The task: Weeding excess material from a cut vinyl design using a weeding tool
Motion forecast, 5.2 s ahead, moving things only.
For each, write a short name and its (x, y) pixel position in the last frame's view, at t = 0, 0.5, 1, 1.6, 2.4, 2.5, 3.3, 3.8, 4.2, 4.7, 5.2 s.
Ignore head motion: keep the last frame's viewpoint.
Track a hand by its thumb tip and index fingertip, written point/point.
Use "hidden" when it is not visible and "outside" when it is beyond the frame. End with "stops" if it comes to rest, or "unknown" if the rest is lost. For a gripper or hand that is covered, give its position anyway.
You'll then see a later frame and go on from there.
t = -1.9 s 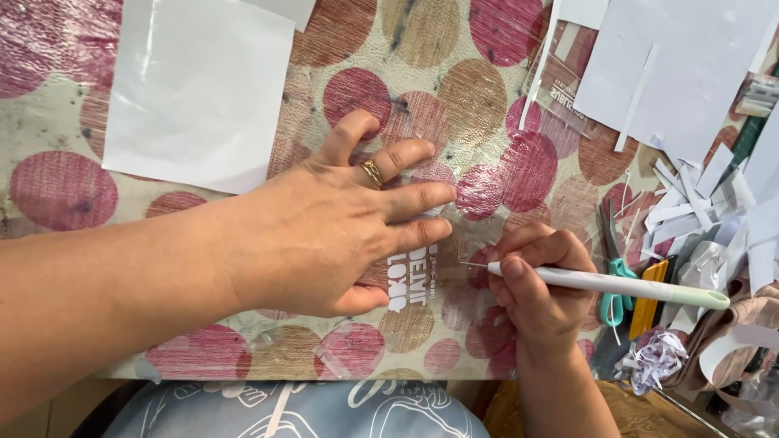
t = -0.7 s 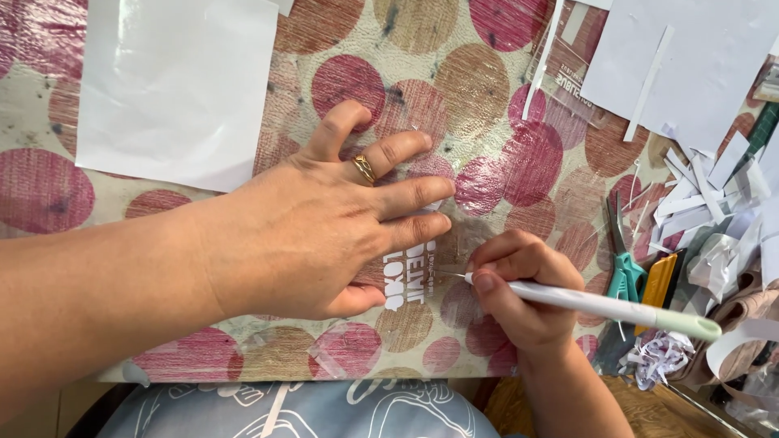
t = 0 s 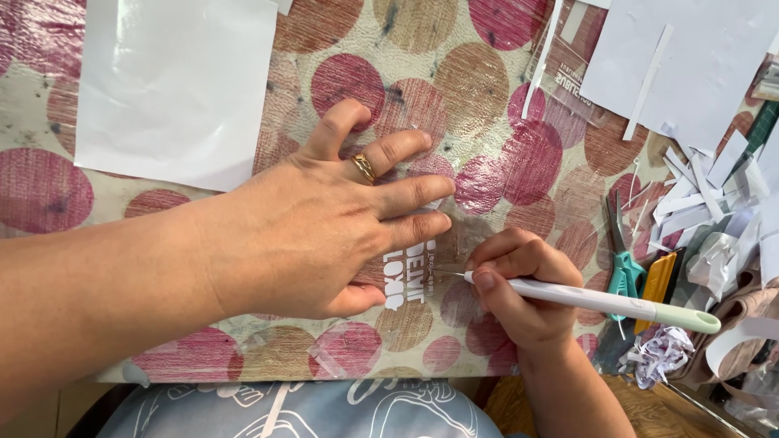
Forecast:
white weeding pen with green end: (589, 299) (591, 295) (593, 291) (589, 298) (592, 297) (592, 295) outside outside outside outside (699, 399)
left hand: (380, 307)/(442, 222) (380, 308)/(442, 221) (379, 305)/(442, 221) (380, 308)/(442, 223) (380, 309)/(442, 222) (381, 308)/(441, 224) (376, 301)/(439, 220) (370, 290)/(448, 216) (372, 291)/(444, 217) (366, 294)/(446, 221) (387, 304)/(453, 224)
right hand: (478, 273)/(495, 285) (483, 273)/(498, 284) (483, 273)/(501, 286) (477, 276)/(498, 287) (480, 276)/(498, 288) (482, 276)/(499, 288) outside (696, 425)/(693, 432) (671, 391)/(675, 398) (693, 432)/outside (594, 359)/(610, 334)

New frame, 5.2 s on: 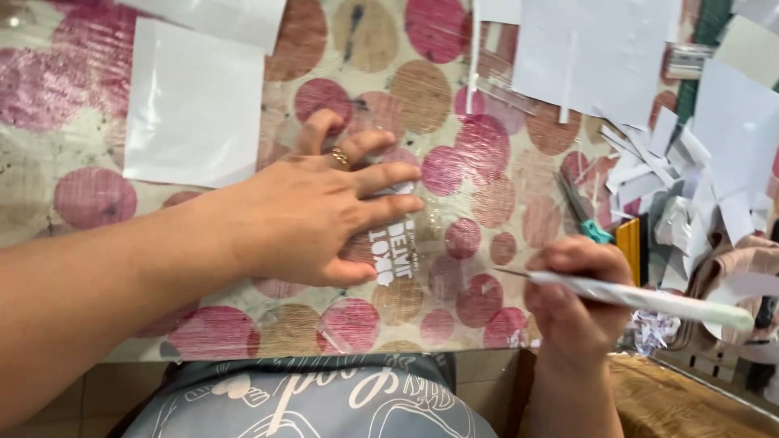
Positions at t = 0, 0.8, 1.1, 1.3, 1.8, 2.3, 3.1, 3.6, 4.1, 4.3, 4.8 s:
white weeding pen with green end: (633, 297) (555, 236) (555, 244) (548, 246) (546, 246) (546, 247) (546, 236) stops
right hand: (550, 286)/(559, 263) (472, 237)/(481, 238) (467, 244)/(479, 246) (458, 243)/(473, 242) stops

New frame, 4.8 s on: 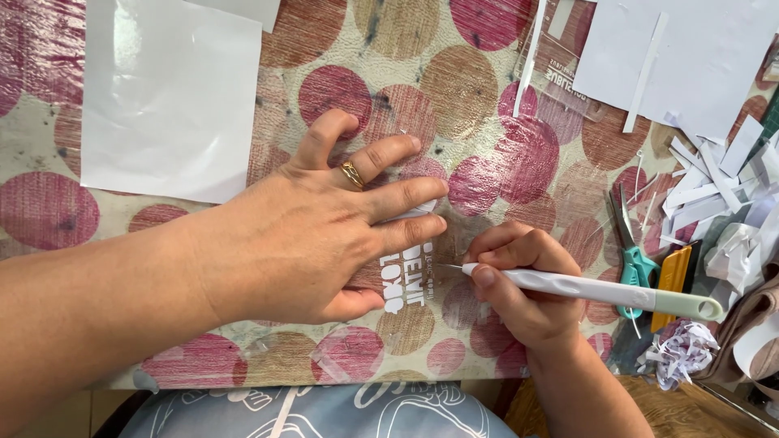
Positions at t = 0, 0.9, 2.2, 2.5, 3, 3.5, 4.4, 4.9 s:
white weeding pen with green end: (588, 288) (590, 288) (585, 290) (590, 281) (579, 296) (604, 274) outside outside
white vinyl design on clear backing: (407, 260) (406, 260) (406, 259) (407, 260) (406, 261) (406, 262) (410, 276) (415, 265)
left hand: (380, 312)/(436, 224) (381, 312)/(437, 224) (379, 312)/(438, 225) (379, 313)/(438, 225) (377, 312)/(438, 224) (382, 308)/(443, 222) (376, 313)/(450, 240) (369, 306)/(453, 235)
right hand: (479, 271)/(496, 275) (481, 269)/(496, 274) (475, 272)/(492, 277) (486, 274)/(500, 279) (470, 281)/(490, 281) (515, 274)/(529, 287) outside (688, 402)/(689, 411)

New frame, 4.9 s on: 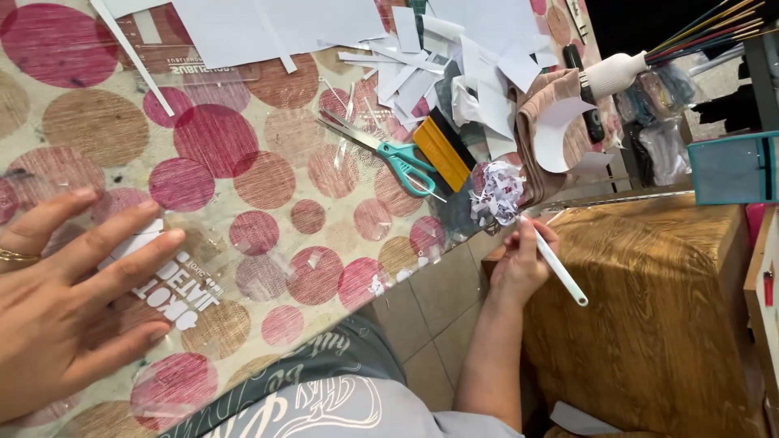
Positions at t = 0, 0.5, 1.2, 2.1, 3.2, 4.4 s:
white weeding pen with green end: (554, 262) (563, 269) (456, 242) (267, 163) (260, 164) (263, 156)
white vinyl design on clear backing: (167, 275) (159, 280) (142, 302) (182, 291) (147, 292) (140, 294)
left hand: (159, 333)/(174, 232) (154, 339)/(164, 230) (148, 352)/(157, 211) (120, 334)/(141, 277) (104, 267)/(152, 261) (117, 248)/(155, 233)
right hand: (528, 221)/(534, 226) (543, 232)/(545, 237) (396, 239)/(398, 225) (199, 201)/(209, 196) (195, 208)/(215, 203) (202, 210)/(226, 204)

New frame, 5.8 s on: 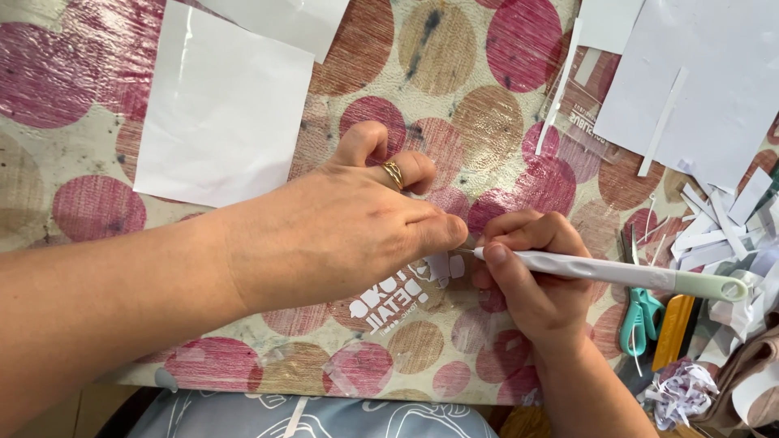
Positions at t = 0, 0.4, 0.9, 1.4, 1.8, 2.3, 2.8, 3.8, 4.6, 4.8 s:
white weeding pen with green end: (605, 270) (608, 266) (606, 270) (608, 265) (587, 300) (475, 339) (471, 338) (597, 412) (636, 426) (636, 436)
white vinyl design on clear backing: (405, 288) (406, 288) (406, 288) (407, 287) (408, 286) (406, 289) (404, 290) (405, 294) (394, 266) (385, 259)
left hand: (418, 232)/(449, 238) (420, 236)/(448, 239) (418, 231)/(445, 241) (420, 235)/(443, 241) (409, 225)/(443, 241) (421, 233)/(435, 248) (423, 237)/(437, 245) (432, 257)/(445, 257) (395, 225)/(413, 211) (382, 220)/(402, 204)
right hand: (492, 248)/(510, 256) (490, 251)/(512, 261) (490, 250)/(510, 259) (492, 253)/(511, 263) (526, 262)/(513, 249) (448, 265)/(450, 242) (444, 264)/(446, 241) (558, 307)/(556, 293) (686, 407)/(691, 414) (678, 414)/(686, 415)

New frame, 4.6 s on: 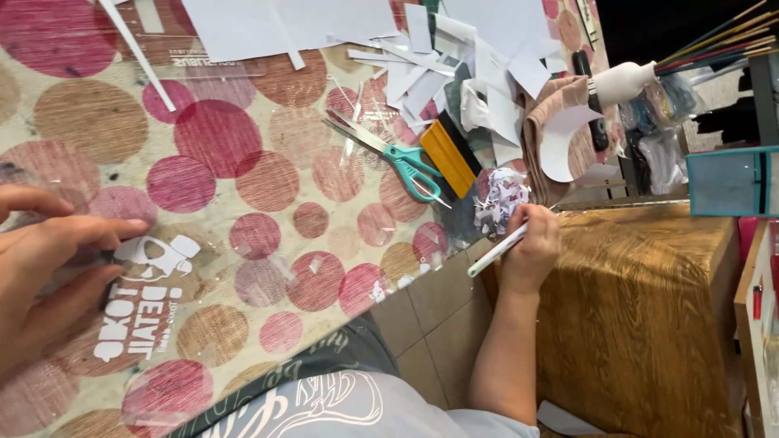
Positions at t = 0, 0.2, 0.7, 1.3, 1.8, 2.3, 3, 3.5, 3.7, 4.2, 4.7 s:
white weeding pen with green end: (502, 248) (503, 256) (497, 264) (518, 283) (527, 279) (268, 166) (268, 166) (261, 160) stops
white vinyl design on clear backing: (146, 296) (145, 295) (145, 296) (142, 296) (145, 302) (139, 306) (127, 299) stops
left hand: (112, 264)/(114, 241) (108, 268)/(109, 243) (110, 264)/(110, 244) (108, 263)/(109, 245) (125, 275)/(148, 233) (123, 273)/(145, 254) (96, 258)/(121, 256) (95, 247)/(140, 254) (97, 255)/(132, 249) (91, 247)/(133, 259) (91, 249)/(126, 263)
right hand: (516, 208)/(523, 210) (513, 217)/(517, 213) (508, 226)/(511, 223) (510, 244)/(513, 234) (518, 244)/(508, 229) (178, 214)/(201, 210) (188, 219)/(212, 215) (184, 219)/(202, 217) (184, 218)/(208, 214) (182, 219)/(204, 217) (181, 222)/(203, 220)

